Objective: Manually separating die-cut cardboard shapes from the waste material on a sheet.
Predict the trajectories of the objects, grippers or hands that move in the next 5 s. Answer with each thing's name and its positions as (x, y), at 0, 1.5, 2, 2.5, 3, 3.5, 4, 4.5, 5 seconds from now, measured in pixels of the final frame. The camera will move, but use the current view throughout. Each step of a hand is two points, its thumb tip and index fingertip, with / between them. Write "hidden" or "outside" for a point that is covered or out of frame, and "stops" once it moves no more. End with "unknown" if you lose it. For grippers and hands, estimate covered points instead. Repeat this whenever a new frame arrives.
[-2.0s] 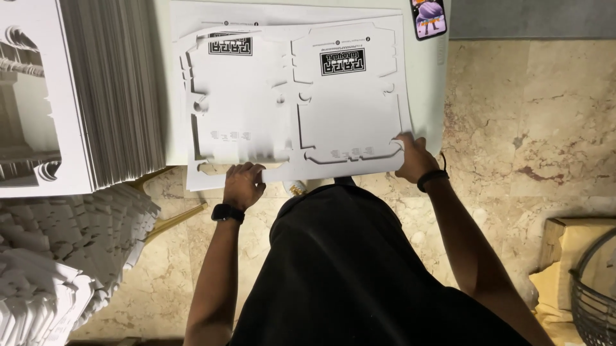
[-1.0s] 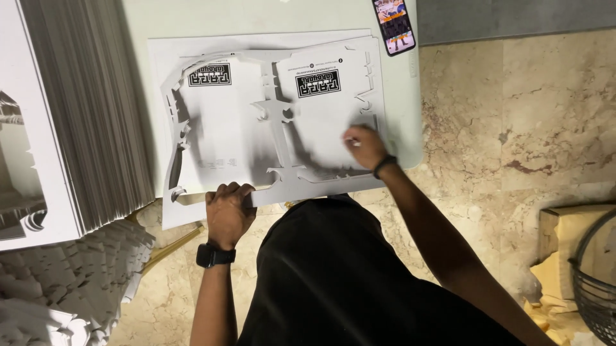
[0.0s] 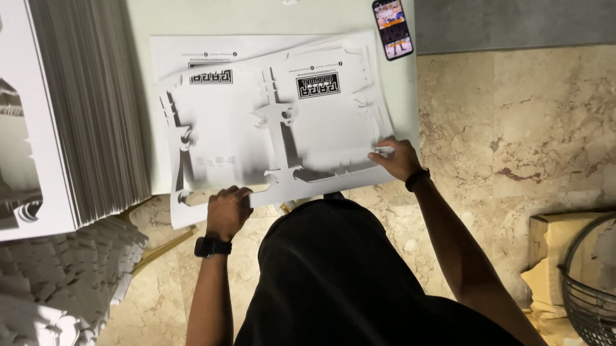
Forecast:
white cardboard waste frame: (273, 117) (274, 123) (274, 124) (268, 112) (273, 130) stops
right hand: (369, 157)/(375, 147) (370, 190)/(373, 148) (382, 194)/(375, 147) (401, 141)/(391, 97) (371, 193)/(376, 144) (367, 124)/(366, 97) (375, 116)/(368, 88) (368, 108)/(362, 81) (361, 114)/(357, 88)

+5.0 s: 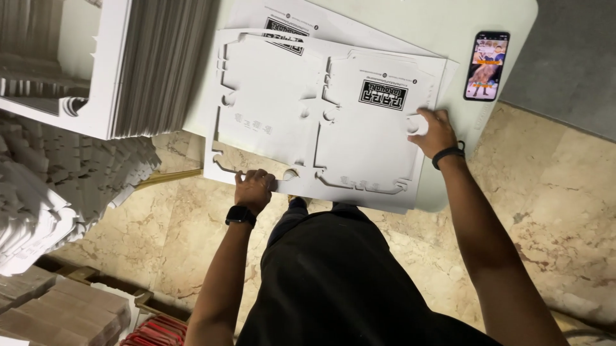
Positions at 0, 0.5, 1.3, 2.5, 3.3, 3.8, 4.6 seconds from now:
left hand: (266, 193)/(272, 180) (266, 193)/(271, 181) (266, 193)/(271, 180) (270, 197)/(275, 173) (227, 105)/(230, 92) (220, 116)/(220, 95) (216, 112)/(221, 91)

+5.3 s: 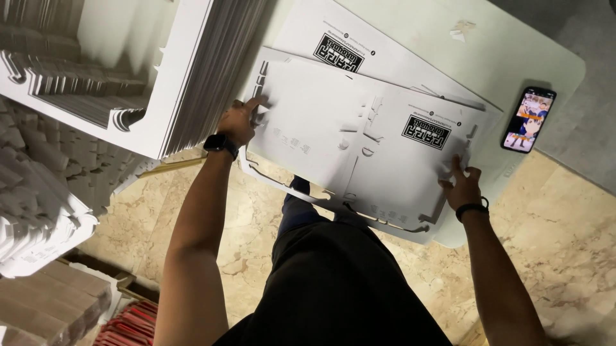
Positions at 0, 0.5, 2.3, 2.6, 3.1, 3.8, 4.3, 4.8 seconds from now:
white cardboard waste frame: (357, 146) (371, 154) outside outside outside hidden outside outside
left hand: (253, 125)/(262, 102) (250, 149)/(260, 117) (192, 315)/(195, 288) outside/(132, 342) outside outside outside outside
right hand: (444, 179)/(457, 158) (441, 186)/(454, 161) (530, 341)/(569, 322) (497, 340)/(524, 322) unknown

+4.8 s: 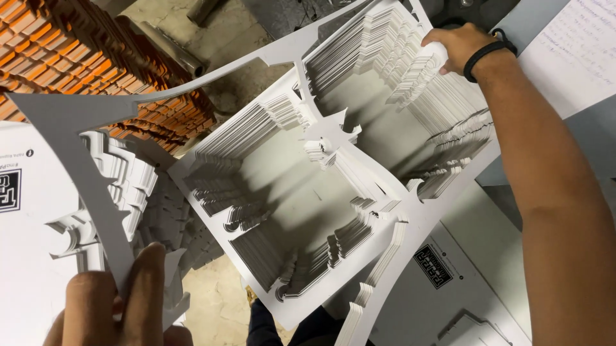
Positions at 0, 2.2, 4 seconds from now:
white cardboard waste frame: (329, 135) (343, 128) (352, 180)
die-cut white box blank with logo: (467, 334) (467, 334) outside
left hand: (158, 332)/(162, 249) (168, 190)/(159, 122) outside
right hand: (445, 72)/(427, 45) (484, 144)/(485, 124) outside

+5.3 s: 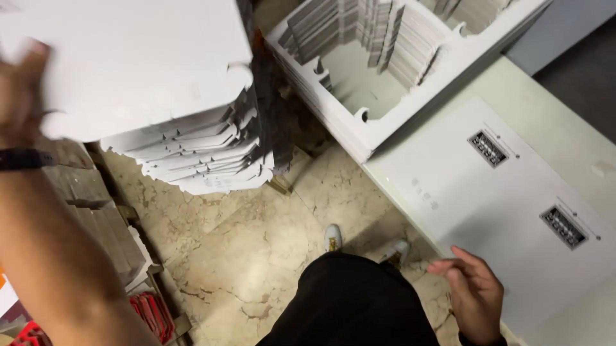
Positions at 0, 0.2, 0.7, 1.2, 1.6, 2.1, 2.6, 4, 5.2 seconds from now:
die-cut white box blank with logo: (130, 53) (163, 64) hidden hidden hidden hidden hidden hidden hidden
white cardboard sheet with two logos: (496, 211) (496, 211) (482, 204) (466, 192) (470, 198) (467, 198) (461, 205) (464, 202) (469, 196)
left hand: (83, 65)/(65, 89) (122, 97)/(96, 127) (316, 194)/(310, 181) (465, 279)/(452, 273) (482, 272)/(456, 272) (461, 272)/(436, 274) (470, 260)/(435, 251) (474, 263)/(448, 261) (497, 310)/(553, 301)
right hand: (451, 268)/(453, 249) (445, 265)/(447, 251) (522, 313)/(540, 325) (516, 302)/(518, 320) (516, 324)/(528, 327) (480, 285)/(503, 244) (476, 274)/(500, 242) (485, 267)/(497, 242) (489, 324)/(470, 320)

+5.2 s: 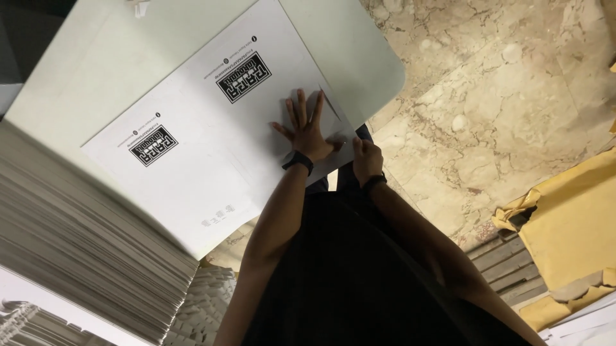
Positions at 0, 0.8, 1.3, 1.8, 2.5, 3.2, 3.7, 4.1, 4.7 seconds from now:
left hand: (335, 146)/(320, 91) (337, 143)/(320, 91) (321, 92)/(280, 52) (302, 87)/(276, 56) (283, 42)/(239, 30) (287, 52)/(243, 30) (307, 73)/(242, 56) (307, 74)/(242, 57) (297, 81)/(244, 60)
right hand: (355, 137)/(353, 149) (329, 130)/(345, 145) (310, 78)/(322, 87) (303, 58)/(316, 64) (268, 12)/(289, 8) (283, 34)/(294, 22) (313, 69)/(318, 61) (316, 68)/(322, 60) (306, 76)/(317, 83)

